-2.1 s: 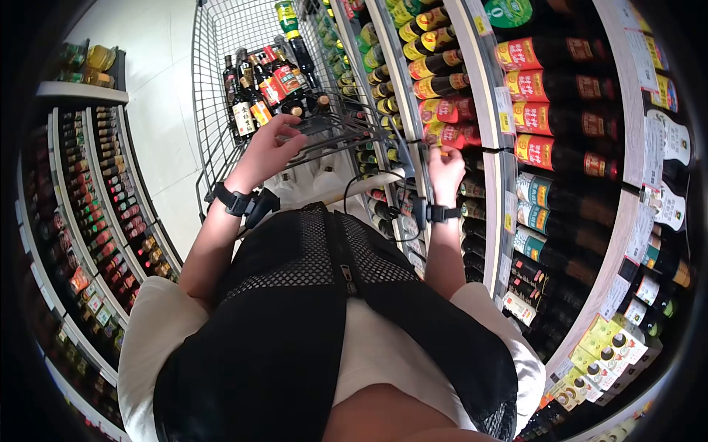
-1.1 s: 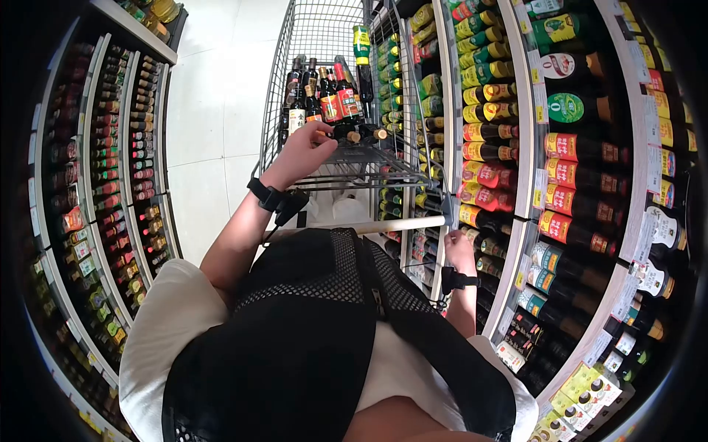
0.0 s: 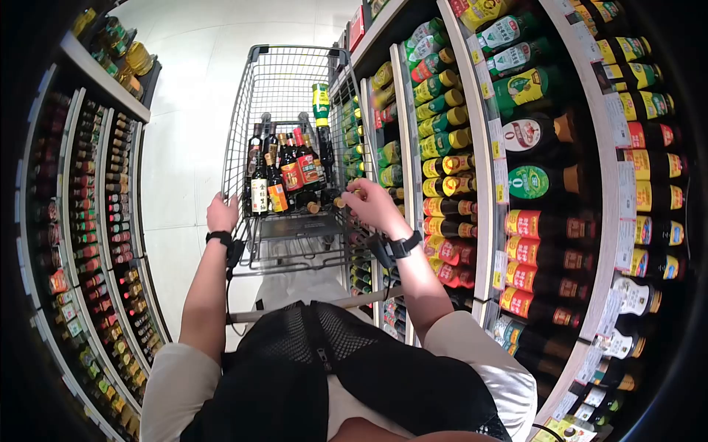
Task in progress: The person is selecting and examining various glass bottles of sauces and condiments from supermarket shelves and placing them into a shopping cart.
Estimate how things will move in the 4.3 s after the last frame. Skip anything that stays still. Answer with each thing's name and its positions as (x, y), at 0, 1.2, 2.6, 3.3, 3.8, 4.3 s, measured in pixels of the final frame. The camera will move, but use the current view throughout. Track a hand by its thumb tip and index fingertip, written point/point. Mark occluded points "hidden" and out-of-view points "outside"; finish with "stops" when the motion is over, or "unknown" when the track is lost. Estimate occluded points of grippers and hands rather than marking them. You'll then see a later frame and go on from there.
wire shopping cart: (293, 171) (296, 128) (300, 118) (301, 125) (337, 122) (337, 122)
green and yellow squeeze bottle: (321, 104) (322, 87) (342, 72) (433, 162) (461, 199) (475, 217)
left hand: (235, 196)/(223, 197) (235, 169)/(229, 174) (235, 150)/(226, 152) (238, 140)/(226, 140) (329, 115)/(339, 116) (404, 228)/(422, 207)
right hand: (343, 197)/(350, 193) (317, 103)/(328, 94) (345, 89)/(355, 79) (465, 201)/(464, 174) (506, 240)/(514, 211) (548, 253)/(561, 182)

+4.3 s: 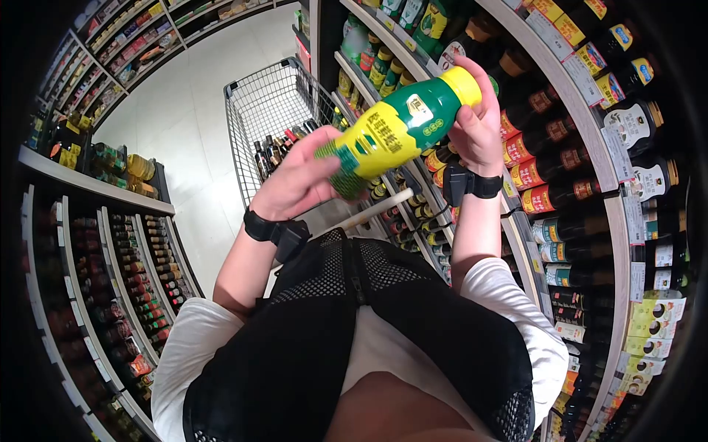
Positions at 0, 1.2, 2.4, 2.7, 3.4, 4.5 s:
wire shopping cart: (282, 127) (282, 127) (282, 127) (299, 122) (293, 118) hidden
green and yellow squeeze bottle: (398, 128) (362, 165) (395, 92) (400, 80) (405, 82) hidden
left hand: (333, 155)/(352, 141) (327, 121)/(336, 135) (283, 190)/(272, 188) (281, 232)/(268, 226) (281, 230)/(268, 223) unknown
right hand: (459, 113)/(451, 63) (386, 207)/(390, 173) (395, 113)/(416, 96) (395, 98)/(415, 92) (399, 82)/(417, 76) (417, 77)/(420, 75)

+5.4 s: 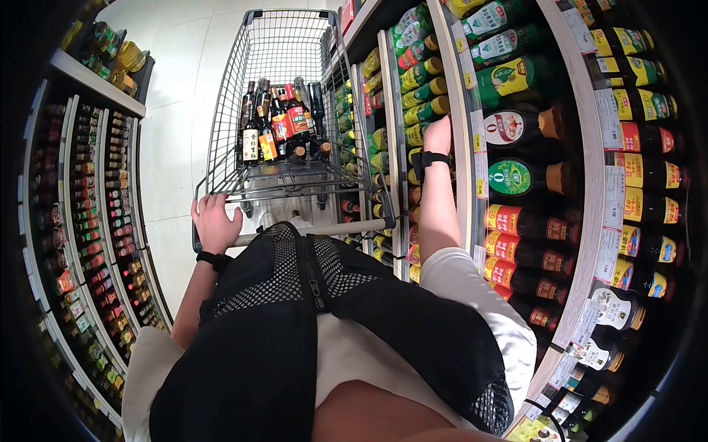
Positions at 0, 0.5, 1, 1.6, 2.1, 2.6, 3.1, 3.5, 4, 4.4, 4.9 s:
wire shopping cart: (290, 124) (288, 121) (290, 129) (297, 127) (293, 145) (289, 158) (294, 177) (293, 190) (291, 213) (295, 229) (305, 248)
left hand: (235, 211)/(226, 197) (235, 210)/(225, 197) (236, 211)/(226, 198) (235, 213)/(226, 202) (236, 227)/(226, 215) (235, 241)/(224, 226) (236, 252)/(225, 239) (235, 263)/(224, 250) (237, 280)/(226, 268) (239, 293)/(227, 281) (245, 309)/(234, 297)
right hand: (442, 120)/(454, 106) (425, 127)/(446, 114) (348, 193)/(354, 183) (337, 207)/(351, 185) (337, 223)/(347, 201) (336, 238)/(346, 217) (335, 249)/(345, 228) (332, 260)/(342, 239) (330, 278)/(340, 257) (331, 293)/(341, 272) (336, 309)/(347, 291)

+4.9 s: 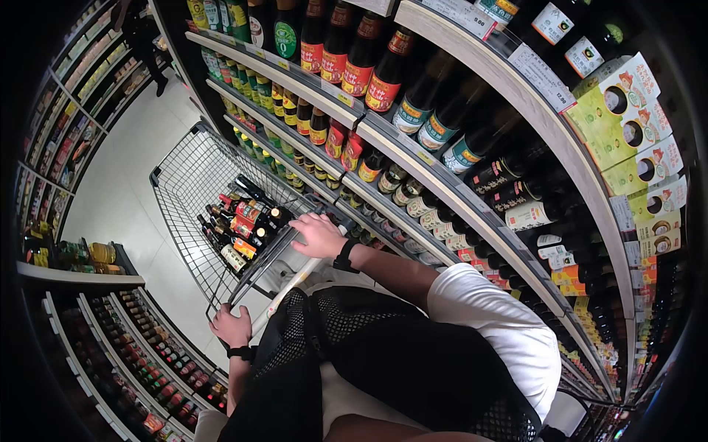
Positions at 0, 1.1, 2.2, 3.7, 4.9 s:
red-label oyster sauce bottle: (389, 73) (384, 77) (382, 80) (341, 138) (324, 134)
left hand: (242, 309)/(230, 307) (255, 225)/(249, 226) (329, 142)/(324, 124) (355, 236)/(320, 138) (348, 221)/(289, 146)
right hand: (295, 244)/(293, 224) (386, 34)/(392, 46) (376, 59)/(406, 36) (363, 101)/(353, 26) (309, 105)/(341, 23)

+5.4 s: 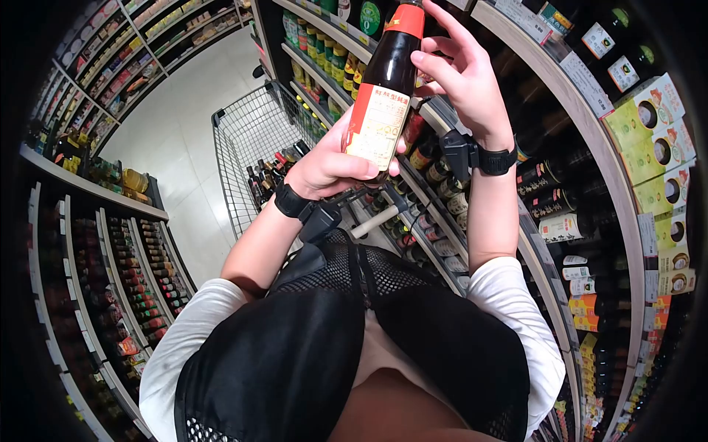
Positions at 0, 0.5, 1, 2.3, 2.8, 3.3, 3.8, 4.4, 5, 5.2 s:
red-label oyster sauce bottle: (387, 86) (395, 88) (414, 87) (466, 72) (449, 59) (450, 62) (451, 63) (452, 61) (453, 56) (455, 62)
left hand: (375, 171)/(394, 107) (363, 169)/(405, 118) (403, 174)/(411, 100) (386, 150)/(377, 107) (370, 147)/(362, 113) (370, 147)/(363, 114) (370, 147)/(361, 116) (370, 147)/(366, 119) (375, 151)/(370, 125) (373, 153)/(372, 127)
right hand: (418, 60)/outside (424, 58)/(437, 1) (440, 63)/(464, 9) (472, 37)/(500, 35) (446, 37)/(468, 32) (444, 42)/(462, 38) (445, 36)/(459, 52) (447, 34)/(460, 56) (448, 46)/(468, 51) (460, 65)/(487, 57)

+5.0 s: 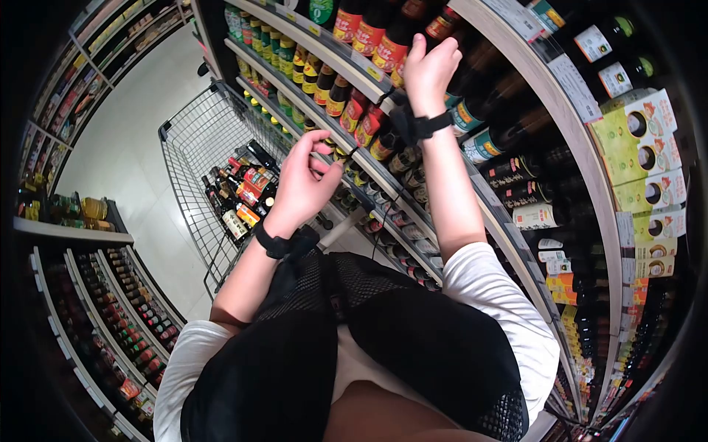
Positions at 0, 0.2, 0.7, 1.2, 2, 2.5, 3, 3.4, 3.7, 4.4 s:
teal-label soy sauce bottle: (458, 94) (458, 94) (458, 94) (456, 85) (473, 107) (512, 220) (407, 222) (414, 188) (423, 184) (382, 171)
left hand: (339, 167)/(331, 137) (338, 167)/(333, 138) (354, 166)/(352, 141) (361, 174)/(361, 153) (363, 172)/(363, 151) (388, 195)/(365, 116) (380, 242)/(348, 134) (382, 240)/(345, 136) (386, 238)/(353, 135) (363, 228)/(353, 142)
right hand: (415, 37)/(439, 42) (432, 62)/(463, 51) (470, 57)/(490, 66) (456, 50)/(459, 63) (455, 64)/(492, 60) (493, 67)/(522, 55) (422, 48)/(428, 15) (411, 61)/(411, 18) (423, 55)/(420, 27) (398, 66)/(388, 41)

